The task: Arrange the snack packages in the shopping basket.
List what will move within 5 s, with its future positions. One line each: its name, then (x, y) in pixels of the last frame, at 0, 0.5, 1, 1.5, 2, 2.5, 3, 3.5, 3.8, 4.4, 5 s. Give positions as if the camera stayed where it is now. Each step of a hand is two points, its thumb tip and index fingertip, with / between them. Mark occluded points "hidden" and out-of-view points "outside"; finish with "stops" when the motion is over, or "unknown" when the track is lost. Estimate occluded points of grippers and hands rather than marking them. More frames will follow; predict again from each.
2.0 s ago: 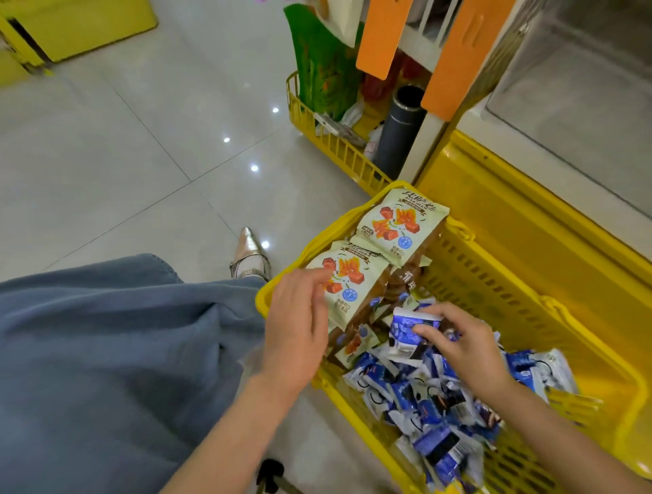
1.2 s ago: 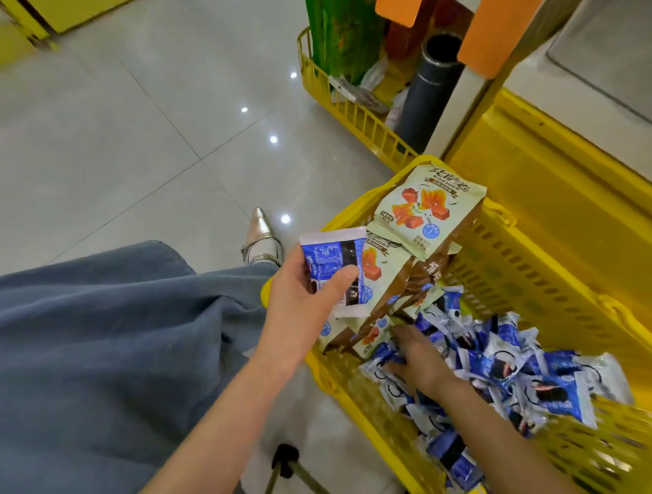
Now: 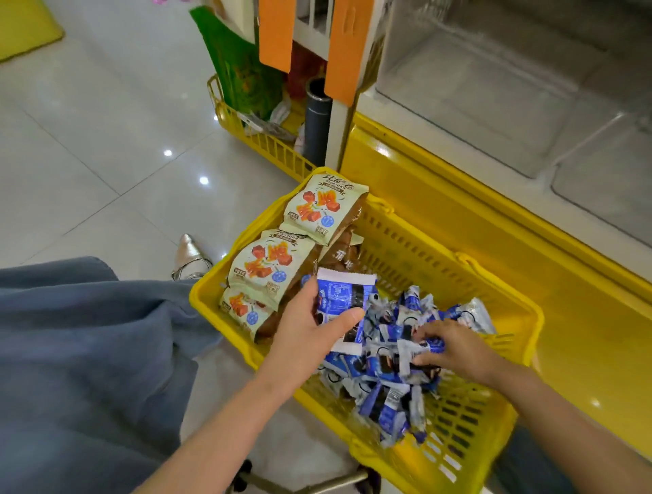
small blue and white cookie packet: (343, 309) (362, 373) hidden hidden hidden hidden hidden hidden hidden hidden hidden
small blue and white cookie packet: (419, 355) (385, 356) hidden hidden hidden hidden hidden hidden hidden hidden hidden
small blue and white cookie packet: hidden hidden (356, 313) (356, 313) (351, 316) (362, 318) (330, 344) (270, 294) (247, 264) (248, 260) (301, 287)
small blue and white cookie packet: hidden hidden (370, 288) (370, 288) (365, 288) (379, 285) (400, 315) (305, 304) (278, 274) (279, 269) (334, 304)
small blue and white cookie packet: hidden hidden hidden hidden hidden hidden hidden hidden (320, 351) (317, 350) (397, 341)
left hand: (360, 307)/(354, 282) (382, 379)/(389, 351) (239, 266)/(241, 250) (224, 253)/(235, 261) (223, 253)/(234, 258) (276, 270)/(291, 265) (339, 335)/(332, 331) (312, 310)/(291, 276) (287, 279)/(268, 245) (286, 278)/(267, 245) (342, 311)/(322, 277)
right hand: (407, 358)/(408, 339) (369, 360)/(366, 350) (397, 382)/(403, 375) (365, 302)/(384, 285) (351, 304)/(372, 298) (374, 297)/(386, 293) (396, 323)/(405, 302) (355, 309)/(346, 298) (330, 340)/(334, 321) (310, 356)/(314, 334) (389, 331)/(396, 325)

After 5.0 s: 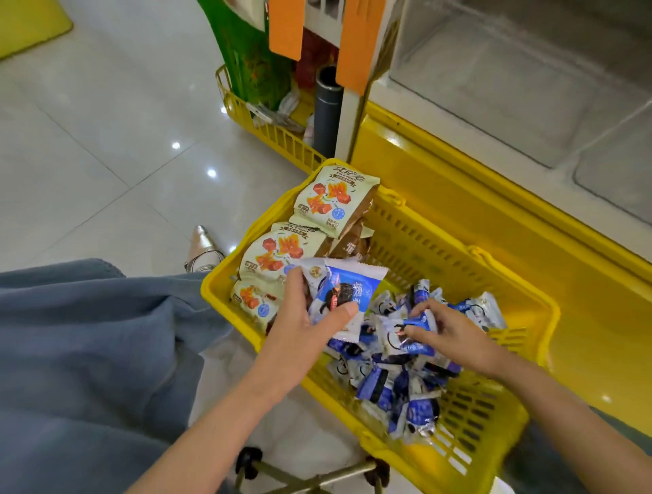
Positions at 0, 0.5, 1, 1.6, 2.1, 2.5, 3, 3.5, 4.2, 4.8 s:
small blue and white cookie packet: (315, 280) (305, 272) (272, 228) (299, 242) (376, 285) (396, 328) (383, 324) (382, 335) (370, 344) (377, 341)
small blue and white cookie packet: (348, 297) (334, 287) (299, 244) (327, 262) (401, 307) (424, 347) (435, 313) (416, 324) (401, 333) (401, 333)
left hand: (356, 304)/(336, 270) (346, 294)/(328, 259) (306, 253)/(293, 222) (337, 270)/(318, 235) (413, 311)/(394, 277) (430, 351)/(407, 314) (387, 312)/(376, 306) (383, 327)/(373, 317) (361, 323)/(347, 323) (373, 323)/(359, 309)
right hand: (402, 325)/(408, 318) (401, 329)/(399, 309) (331, 326)/(346, 323) (349, 311)/(360, 294) (473, 341)/(470, 319) (415, 320)/(409, 302) (434, 291)/(443, 285) (412, 311)/(417, 299) (369, 297)/(375, 280) (397, 294)/(383, 278)

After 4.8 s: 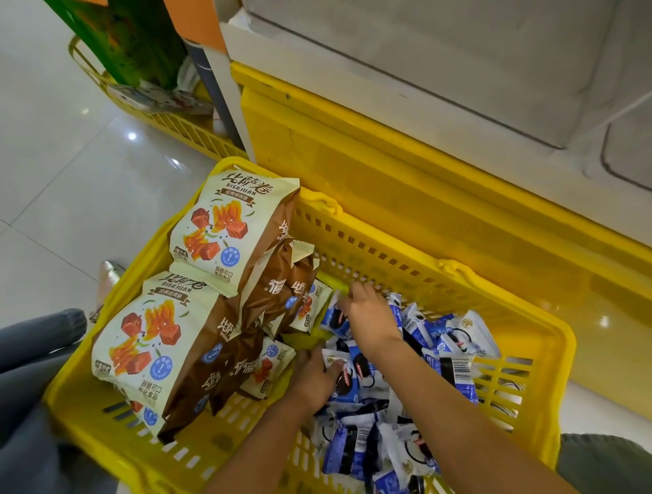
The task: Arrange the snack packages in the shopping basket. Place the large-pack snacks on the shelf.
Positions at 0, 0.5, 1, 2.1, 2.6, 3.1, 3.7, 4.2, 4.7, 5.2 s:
large cream and brown pizza-roll bag: (230, 230) (230, 230) (230, 231) outside outside outside hidden hidden hidden hidden
large cream and brown pizza-roll bag: (156, 341) (156, 341) (156, 341) (150, 349) (148, 350) (278, 416) hidden outside outside outside
left hand: (337, 353)/(320, 332) (328, 351)/(334, 329) (166, 331)/(156, 297) outside outside unknown
right hand: (361, 311)/(342, 291) (354, 323)/(353, 307) (239, 256)/(281, 231) (171, 331)/(223, 320) (150, 346)/(186, 343) (347, 455)/(377, 331) unknown

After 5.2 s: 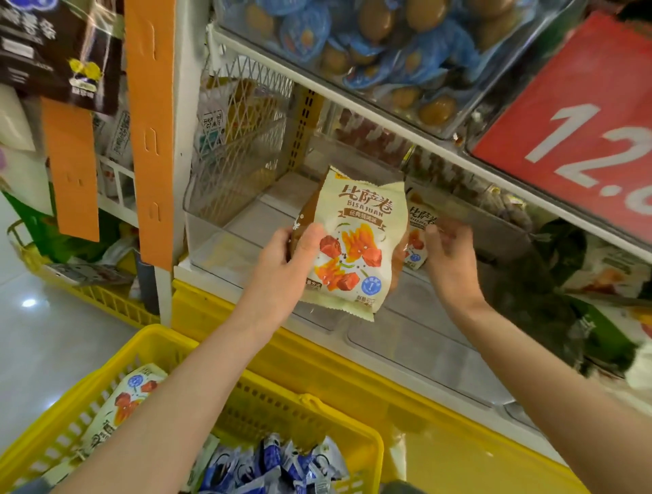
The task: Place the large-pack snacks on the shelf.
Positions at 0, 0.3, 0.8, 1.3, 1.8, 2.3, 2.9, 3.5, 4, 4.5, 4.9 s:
large cream and brown pizza-roll bag: (354, 244) (395, 306) (494, 282) (456, 276) (463, 257) (460, 269) stops
large cream and brown pizza-roll bag: (124, 405) (124, 405) (124, 405) (124, 405) (124, 405) (124, 405) (124, 411) (124, 416) (112, 390) (59, 477) (5, 487)
left hand: (322, 226)/(324, 234) (372, 288)/(370, 264) (447, 297)/(444, 280) (407, 335)/(422, 330) (416, 323)/(418, 324) (419, 337)/(425, 318) (163, 398)/(170, 380) (25, 446)/(15, 464) (7, 446)/(31, 418) (65, 468)/(14, 394) outside
right hand: (426, 224)/(435, 216) (430, 297)/(432, 254) (500, 279)/(541, 261) (450, 281)/(463, 241) (465, 268)/(492, 222) (454, 258)/(461, 247) (268, 437)/(271, 410) (133, 417)/(157, 420) (143, 379)/(163, 373) outside/(197, 395) (26, 489)/(68, 435)

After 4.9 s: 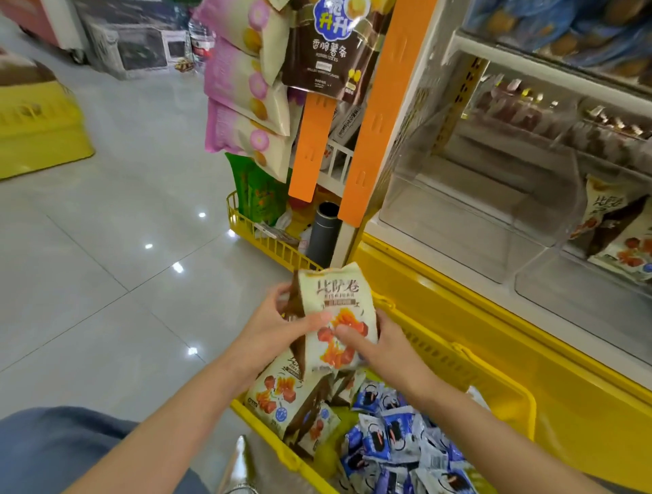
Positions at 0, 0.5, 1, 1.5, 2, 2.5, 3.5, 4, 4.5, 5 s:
large cream and brown pizza-roll bag: (336, 318) (277, 285) (290, 280) (371, 273) (547, 239) (552, 220) (551, 217) (610, 279) outside outside
large cream and brown pizza-roll bag: (282, 392) (286, 390) (287, 379) (440, 314) outside (620, 227) (597, 224) (591, 223) stops
left hand: (333, 317)/(313, 283) (282, 288)/(260, 274) (294, 282)/(274, 272) (370, 266)/(371, 259) (551, 239)/(534, 223) (556, 223)/(530, 208) (560, 214)/(533, 201) (635, 255)/(614, 237) (643, 258)/(636, 213) (616, 271)/(593, 278)
right hand: (333, 328)/(341, 308) (302, 366)/(315, 368) (296, 369)/(311, 368) (451, 313)/(452, 303) outside (628, 232)/(636, 218) (591, 207)/(626, 205) (625, 287)/(616, 219) outside outside

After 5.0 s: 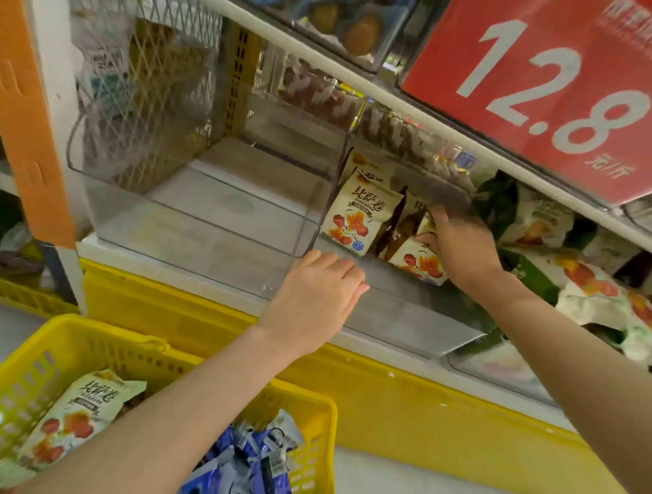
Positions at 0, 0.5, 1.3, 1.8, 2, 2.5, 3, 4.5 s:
large cream and brown pizza-roll bag: (76, 420) (76, 420) (76, 420) (76, 420) (76, 420) (76, 420) (76, 420) (105, 404)
left hand: (366, 279)/(355, 283) (365, 279)/(359, 284) (340, 335)/(336, 307) outside outside outside outside outside
right hand: (422, 232)/(432, 202) (407, 253)/(419, 195) (392, 354)/(377, 335) (86, 482)/(103, 440) outside/(85, 492) outside outside (85, 405)/(122, 402)

